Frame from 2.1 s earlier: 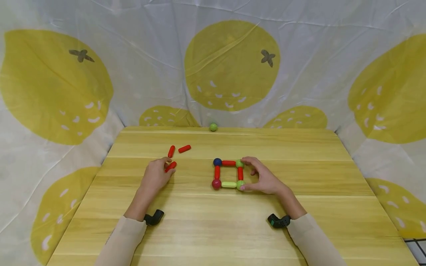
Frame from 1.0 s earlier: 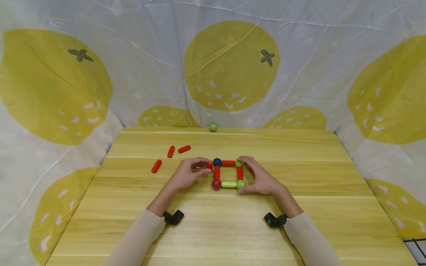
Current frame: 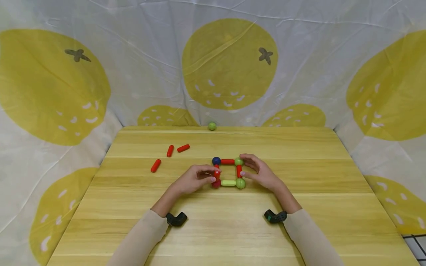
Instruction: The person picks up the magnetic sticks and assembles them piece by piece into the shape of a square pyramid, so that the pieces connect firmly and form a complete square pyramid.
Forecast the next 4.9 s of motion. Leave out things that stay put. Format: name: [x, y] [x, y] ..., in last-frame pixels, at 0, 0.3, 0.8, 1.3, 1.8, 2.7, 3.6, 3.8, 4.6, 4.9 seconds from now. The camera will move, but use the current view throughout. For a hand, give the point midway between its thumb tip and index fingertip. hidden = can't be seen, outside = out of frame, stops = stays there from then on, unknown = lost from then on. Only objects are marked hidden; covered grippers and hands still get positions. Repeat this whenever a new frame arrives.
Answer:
square frame of magnetic sticks and balls: [228, 172] [228, 172] [228, 172] [225, 167] [228, 166] [233, 167] [229, 168] [229, 167] [225, 163] [225, 162]
red magnetic stick: [217, 175] [217, 175] [217, 175] [227, 174] [232, 172] [241, 173] [239, 172] [239, 172] [239, 161] [240, 158]
red magnetic stick: [183, 148] [183, 148] [183, 148] [183, 148] [183, 148] [184, 154] [210, 162] [212, 167] [219, 171] [224, 171]
left hand: [213, 176] [213, 176] [213, 177] [220, 178] [200, 160] [181, 151] [205, 164] [209, 167] [214, 171] [218, 172]
right hand: [237, 165] [240, 163] [236, 176] [238, 165] [233, 171] [238, 171] [235, 169] [236, 168] [238, 165] [239, 164]

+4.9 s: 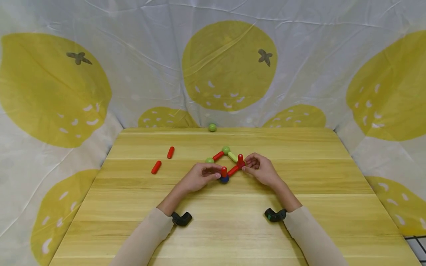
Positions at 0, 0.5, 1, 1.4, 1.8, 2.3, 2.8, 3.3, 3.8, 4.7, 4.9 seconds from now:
red magnetic stick: [240, 159] [241, 155] [241, 154] [242, 154] [242, 154] [240, 153] [238, 152] [236, 151] [228, 145] [219, 147] [219, 147]
red magnetic stick: [224, 172] [231, 172] [233, 171] [237, 172] [239, 173] [238, 172] [237, 171] [239, 170] [240, 160] [238, 153] [238, 153]
red magnetic stick: [171, 152] [171, 152] [171, 152] [171, 152] [175, 155] [192, 155] [212, 163] [216, 168] [219, 167] [229, 170] [229, 170]
left hand: [218, 173] [222, 175] [195, 157] [172, 150] [173, 155] [190, 156] [208, 164] [213, 168] [212, 170] [212, 168] [207, 167]

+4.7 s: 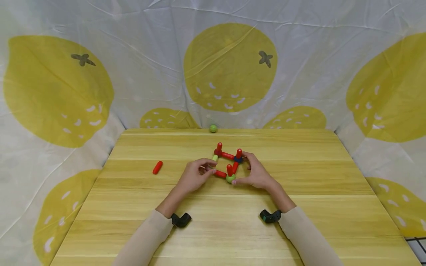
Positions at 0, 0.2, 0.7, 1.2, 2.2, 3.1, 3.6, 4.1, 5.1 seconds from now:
red magnetic stick: [220, 147] [219, 147] [220, 149] [220, 150] [217, 151] [217, 152] [217, 152] [216, 153] [217, 155]
red magnetic stick: [239, 153] [239, 154] [240, 153] [241, 152] [238, 152] [238, 153] [238, 153] [233, 153] [230, 155]
red magnetic stick: [158, 168] [158, 168] [158, 168] [171, 165] [196, 161] [215, 170] stops
left hand: [212, 168] [208, 167] [208, 171] [174, 162] [193, 163] [207, 164] [210, 161] [211, 161] [215, 162]

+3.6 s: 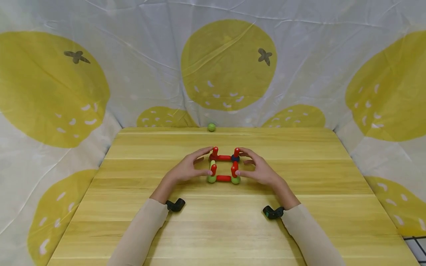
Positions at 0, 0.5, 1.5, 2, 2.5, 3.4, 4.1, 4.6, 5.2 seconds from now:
red magnetic stick: [236, 152] [232, 153] [228, 155] stops
green magnetic ball: [212, 127] [212, 127] [212, 127] [212, 127] [212, 127] [211, 128] [206, 138] [212, 148] [221, 156]
left hand: [208, 161] [209, 161] [213, 162] [206, 150] [203, 133] [208, 135] [205, 138] [210, 149] [219, 157]
right hand: [232, 160] [228, 160] [225, 161] [228, 166] [229, 167] [228, 168] [228, 168] [228, 166] [227, 164]

